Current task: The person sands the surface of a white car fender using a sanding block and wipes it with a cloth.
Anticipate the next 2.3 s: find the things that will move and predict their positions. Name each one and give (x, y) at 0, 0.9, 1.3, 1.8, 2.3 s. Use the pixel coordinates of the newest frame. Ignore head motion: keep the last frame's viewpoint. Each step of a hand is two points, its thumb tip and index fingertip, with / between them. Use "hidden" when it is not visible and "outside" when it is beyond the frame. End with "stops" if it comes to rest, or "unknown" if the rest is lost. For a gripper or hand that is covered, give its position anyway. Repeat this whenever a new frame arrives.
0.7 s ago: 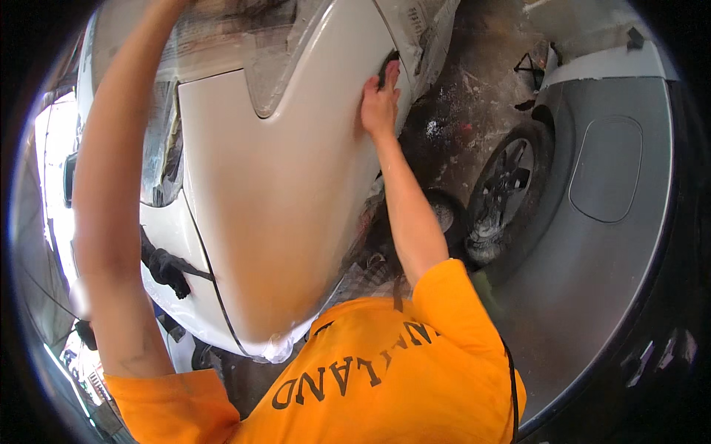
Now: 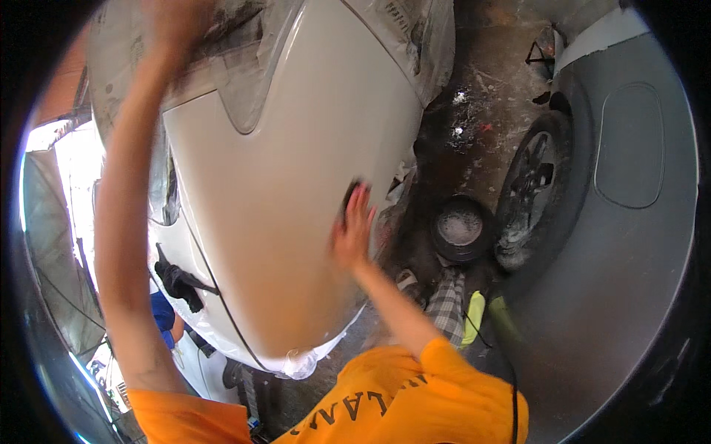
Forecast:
dark sanding pad: (351, 200) (275, 296) (267, 309) (267, 277) (316, 165)
left hand: outside (217, 175)/(200, 132) (209, 178)/(198, 133) (172, 174)/(173, 127) (234, 182)/(223, 144)
right hand: (336, 210)/(360, 179) (264, 298)/(265, 273) (256, 302)/(250, 279) (255, 276)/(250, 248) (298, 190)/(320, 153)

